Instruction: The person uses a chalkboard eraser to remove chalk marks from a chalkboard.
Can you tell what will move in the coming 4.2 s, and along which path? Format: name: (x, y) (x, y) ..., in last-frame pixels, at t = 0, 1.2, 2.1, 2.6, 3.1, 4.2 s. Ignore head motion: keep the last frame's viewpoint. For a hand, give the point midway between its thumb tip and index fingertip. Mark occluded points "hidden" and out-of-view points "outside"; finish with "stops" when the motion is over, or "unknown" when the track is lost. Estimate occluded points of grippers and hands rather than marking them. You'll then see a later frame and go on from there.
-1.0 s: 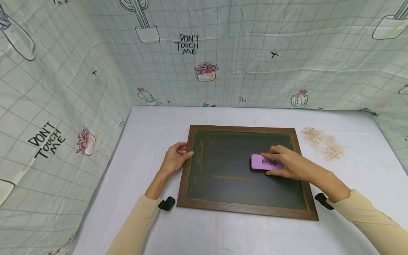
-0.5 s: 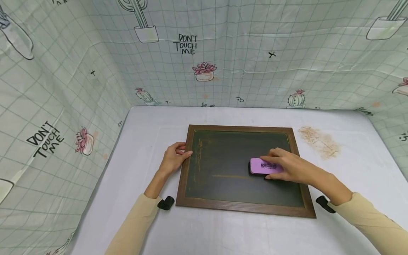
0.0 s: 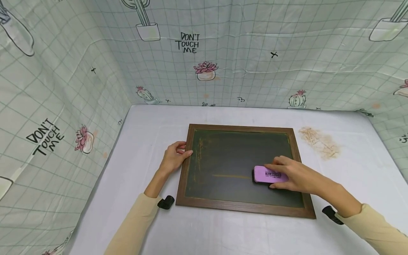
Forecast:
purple chalkboard eraser: (270, 175) (261, 176) (246, 175) (238, 176) (229, 175) (229, 175)
right hand: (267, 176) (258, 177) (245, 176) (236, 176) (228, 176) (229, 175)

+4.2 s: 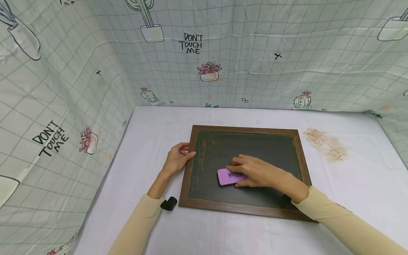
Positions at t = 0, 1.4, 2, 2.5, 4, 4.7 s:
purple chalkboard eraser: (233, 176) (269, 176) (275, 168) (283, 160) (313, 138) (322, 141)
right hand: (232, 177) (267, 177) (272, 170) (279, 162) (310, 140) (320, 139)

